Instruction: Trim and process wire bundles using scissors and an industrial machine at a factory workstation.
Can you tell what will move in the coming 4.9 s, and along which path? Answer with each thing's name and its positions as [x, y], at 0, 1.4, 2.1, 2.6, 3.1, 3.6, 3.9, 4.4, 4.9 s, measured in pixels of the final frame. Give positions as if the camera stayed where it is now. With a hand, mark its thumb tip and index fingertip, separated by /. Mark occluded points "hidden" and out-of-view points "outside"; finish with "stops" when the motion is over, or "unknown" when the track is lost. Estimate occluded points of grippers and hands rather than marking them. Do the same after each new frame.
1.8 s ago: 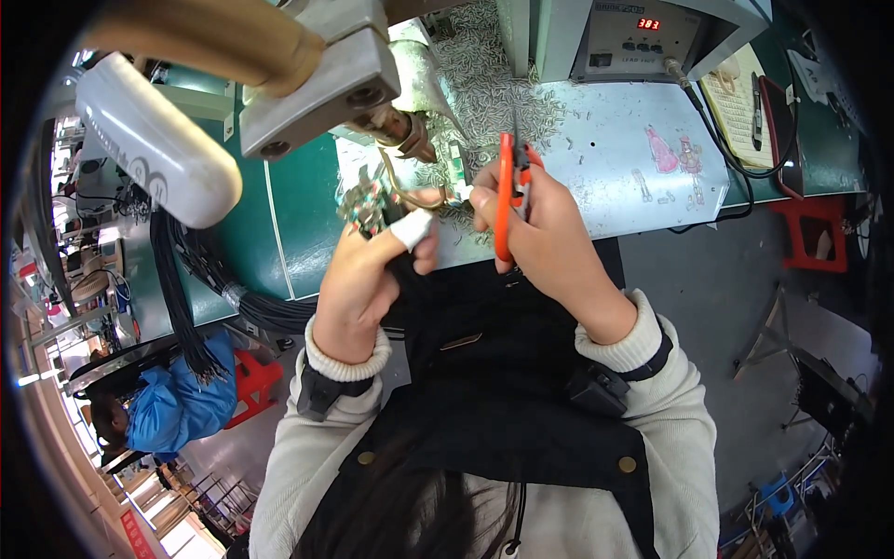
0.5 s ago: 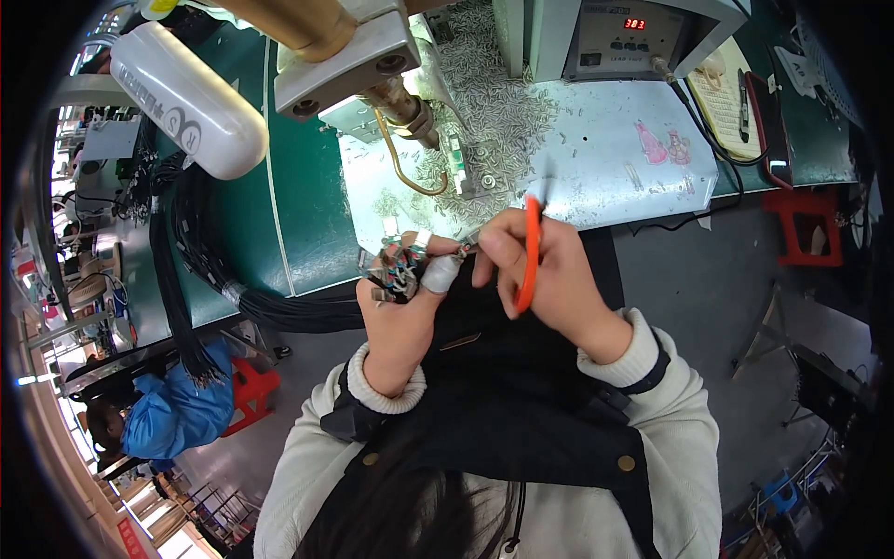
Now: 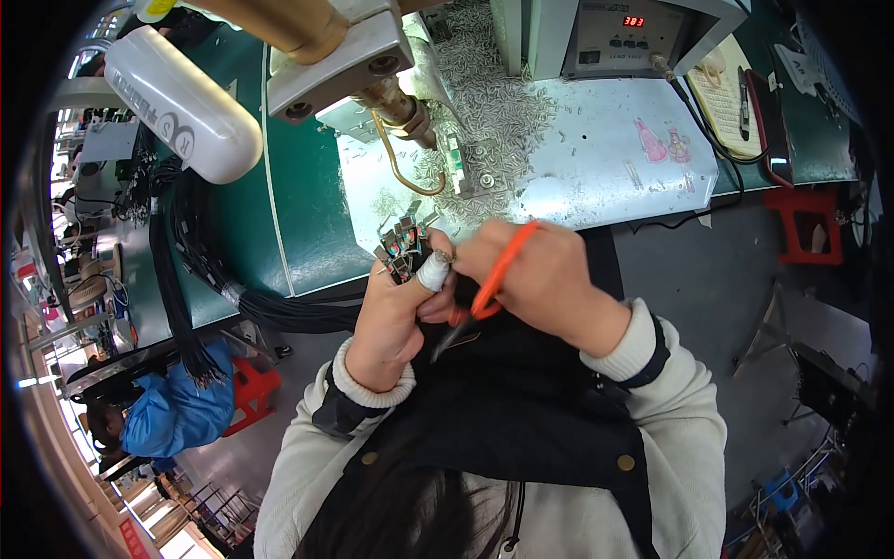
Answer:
orange-handled scissors: [487, 286] [490, 275] [491, 143] [494, 152] [504, 293] [484, 293] [548, 267] [526, 243] [504, 273]
bundle of black cables with metal connectors: [404, 252] [374, 235] [383, 180] [380, 180] [366, 244] [349, 239] [411, 275] [414, 278] [402, 261]
left hand: [447, 260]/[445, 246] [429, 238]/[425, 223] [421, 172]/[423, 164] [423, 184]/[429, 176] [408, 239]/[429, 235] [380, 226]/[403, 216] [459, 281]/[467, 274] [473, 281]/[472, 264] [457, 266]/[452, 256]
right hand: [460, 265]/[466, 254] [469, 280]/[496, 276] [459, 157]/[464, 165] [465, 166]/[466, 171] [463, 265]/[464, 239] [442, 303]/[448, 284] [474, 271]/[488, 254] [495, 241]/[515, 271] [469, 275]/[477, 263]

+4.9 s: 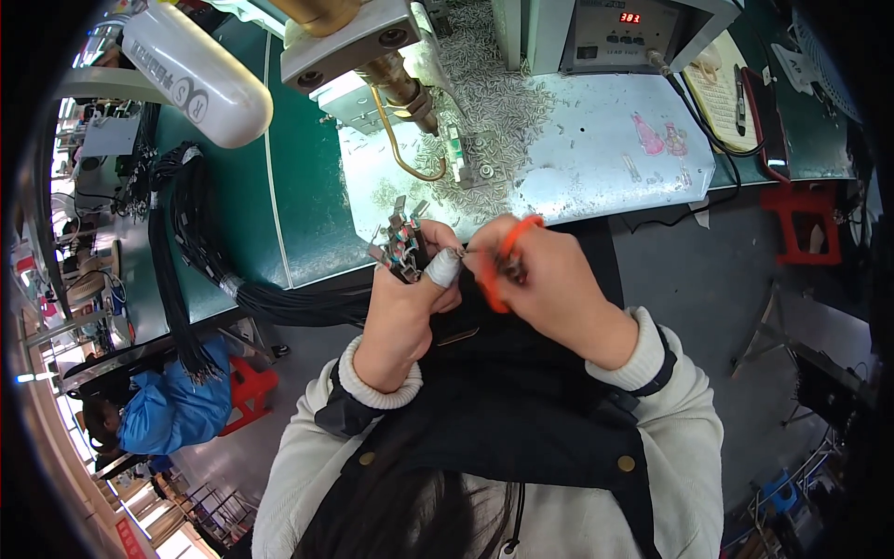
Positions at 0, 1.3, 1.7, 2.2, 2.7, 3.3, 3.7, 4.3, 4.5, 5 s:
orange-handled scissors: [504, 261] [523, 284] [537, 277] [485, 277] [495, 137] [482, 150] [513, 184] [549, 240] [539, 239] [539, 236]
bundle of black cables with metal connectors: [402, 249] [417, 306] [383, 268] [376, 236] [386, 161] [389, 172] [370, 192] [399, 252] [446, 273] [446, 290]
left hand: [457, 255]/[452, 244] [459, 284]/[453, 266] [449, 271]/[442, 252] [434, 244]/[432, 233] [428, 163]/[431, 159] [426, 164]/[423, 163] [417, 188]/[430, 188] [451, 250]/[470, 252] [479, 279]/[489, 278] [476, 289]/[482, 262]
right hand: [469, 263]/[478, 252] [484, 271]/[487, 260] [474, 278]/[491, 263] [469, 283]/[492, 279] [466, 149]/[475, 153] [459, 159]/[464, 161] [470, 189]/[476, 196] [532, 240]/[539, 232] [498, 242]/[497, 243] [504, 235]/[522, 245]

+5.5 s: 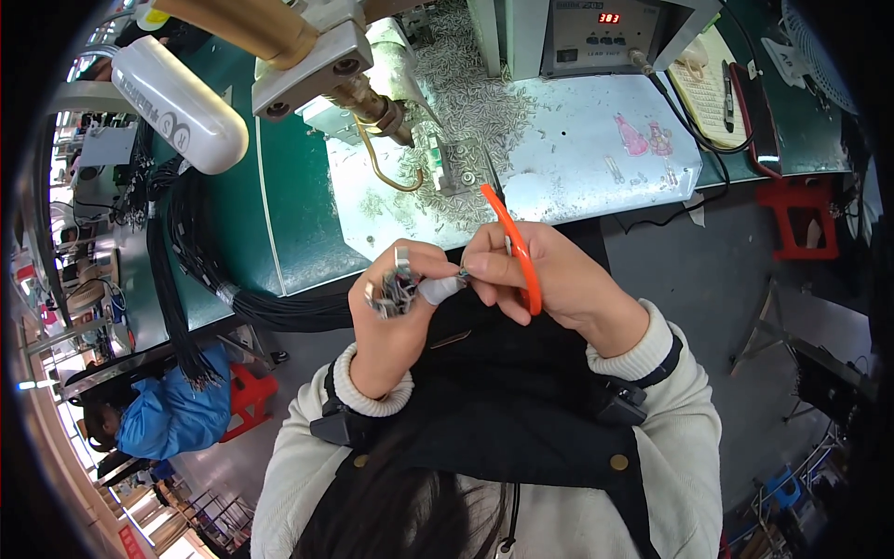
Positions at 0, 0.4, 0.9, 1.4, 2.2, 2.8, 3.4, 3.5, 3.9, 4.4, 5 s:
orange-handled scissors: [510, 238] [497, 322] [522, 302] [516, 285] [470, 290] [473, 147] [466, 159] [466, 158] [507, 196] [497, 238] [480, 295]
bundle of black cables with metal connectors: [395, 288] [392, 266] [385, 278] [403, 294] [376, 265] [375, 174] [373, 195] [367, 188] [357, 231] [375, 269] [367, 256]
left hand: [450, 284]/[446, 266] [445, 291]/[438, 256] [446, 285]/[442, 265] [455, 280]/[444, 260] [429, 258]/[420, 247] [411, 170]/[412, 164] [408, 177]/[407, 171] [410, 177]/[407, 170] [404, 230]/[416, 217] [430, 272]/[432, 264] [422, 269]/[417, 262]
right hand: [469, 262]/[478, 278] [470, 276]/[450, 265] [477, 275]/[471, 257] [471, 267]/[467, 255] [451, 300]/[487, 301] [444, 157]/[456, 165] [439, 168]/[452, 168] [440, 168]/[453, 168] [461, 201]/[472, 203] [453, 254]/[462, 255] [468, 265]/[448, 251]

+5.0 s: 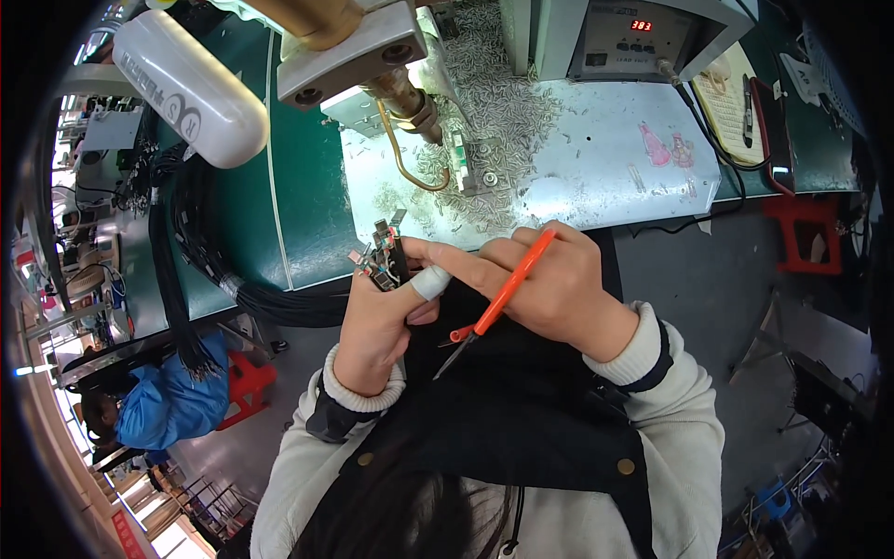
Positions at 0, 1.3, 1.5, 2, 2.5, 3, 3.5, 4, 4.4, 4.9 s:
orange-handled scissors: [499, 300] [507, 230] [502, 152] [488, 155] [512, 182] [557, 215] [531, 261] [532, 234] [538, 219] [515, 237]
bundle of black cables with metal connectors: [383, 256] [381, 184] [388, 171] [394, 187] [378, 202] [371, 248] [408, 286] [430, 290] [426, 310] [397, 284]
left hand: [439, 271]/[434, 263] [431, 188]/[435, 177] [431, 170]/[433, 163] [424, 172]/[422, 170] [426, 208]/[436, 198] [425, 240]/[436, 221] [463, 287]/[467, 260] [451, 280]/[464, 250] [446, 287]/[470, 254] [453, 277]/[448, 260]
right hand: [487, 268]/[468, 253] [476, 238]/[494, 246] [470, 166]/[481, 176] [463, 165]/[473, 163] [473, 186]/[474, 189] [506, 212]/[509, 218] [480, 256]/[490, 250] [489, 241]/[507, 247] [488, 242]/[506, 259] [469, 264]/[482, 283]

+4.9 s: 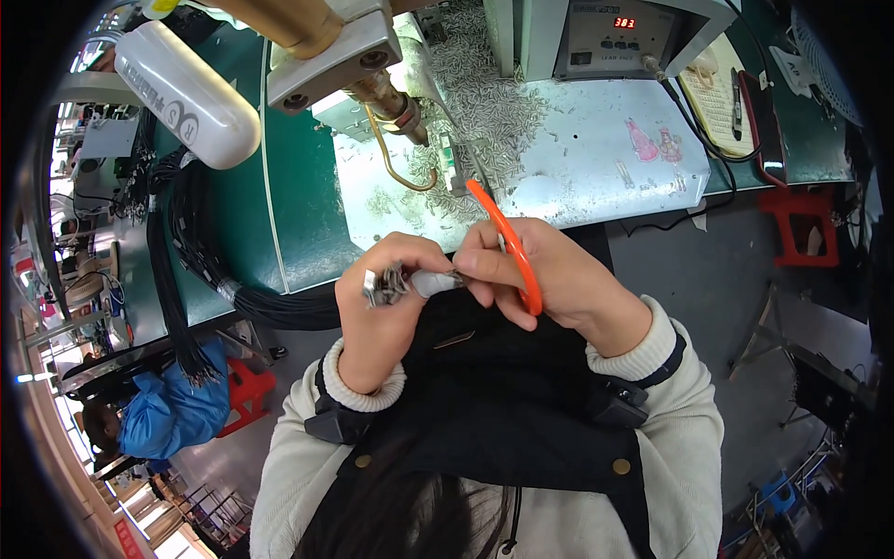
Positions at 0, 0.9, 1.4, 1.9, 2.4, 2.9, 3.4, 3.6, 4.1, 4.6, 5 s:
orange-handled scissors: [503, 235] [507, 299] [494, 287] [489, 274] [484, 144] [480, 152] [512, 178] [495, 241] [485, 229] [496, 295] [501, 296]
bundle of black cables with metal connectors: [388, 284] [392, 294] [372, 273] [368, 233] [379, 171] [382, 198] [367, 222] [397, 271] [390, 279] [374, 266] [379, 267]
left hand: [444, 276]/[437, 259] [449, 282]/[439, 266] [431, 274]/[428, 262] [417, 234]/[419, 228] [420, 172]/[419, 172] [412, 180]/[415, 178] [417, 210]/[428, 194] [435, 257]/[447, 237] [435, 261]/[431, 251] [429, 264]/[429, 255] [432, 272]/[433, 262]
right hand: [459, 262]/[472, 281] [472, 268]/[463, 257] [467, 290]/[490, 275] [466, 273]/[491, 278] [453, 155]/[466, 164] [451, 164]/[461, 167] [465, 189]/[474, 193] [454, 225]/[465, 228] [447, 265]/[456, 270] [460, 264]/[447, 243] [466, 269]/[454, 254]

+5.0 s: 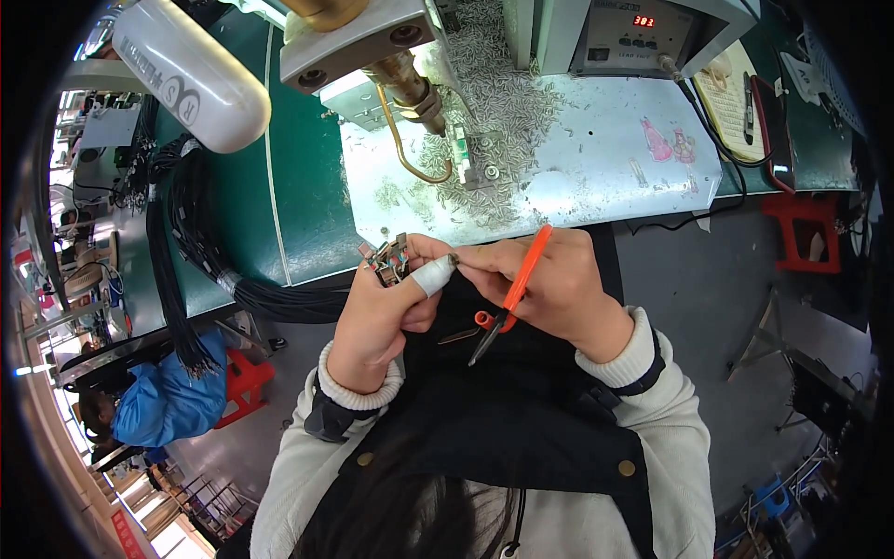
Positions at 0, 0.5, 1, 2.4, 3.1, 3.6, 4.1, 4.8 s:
orange-handled scissors: [513, 293] [523, 244] [478, 284] [497, 157] [508, 226] [484, 292] [505, 306] [496, 274]
bundle of black cables with metal connectors: [387, 260] [394, 272] [371, 269] [380, 174] [381, 276] [373, 257] [378, 262] [369, 266]
left hand: [442, 266]/[443, 257] [448, 255]/[441, 244] [437, 254]/[428, 238] [427, 177]/[429, 174] [452, 266]/[449, 243] [437, 272]/[432, 254] [444, 275]/[441, 261] [441, 260]/[436, 243]
right hand: [477, 265]/[466, 249] [476, 249]/[481, 249] [467, 294]/[497, 278] [469, 166]/[472, 166] [475, 234]/[485, 253] [472, 261]/[448, 242] [493, 265]/[470, 250] [475, 278]/[497, 265]

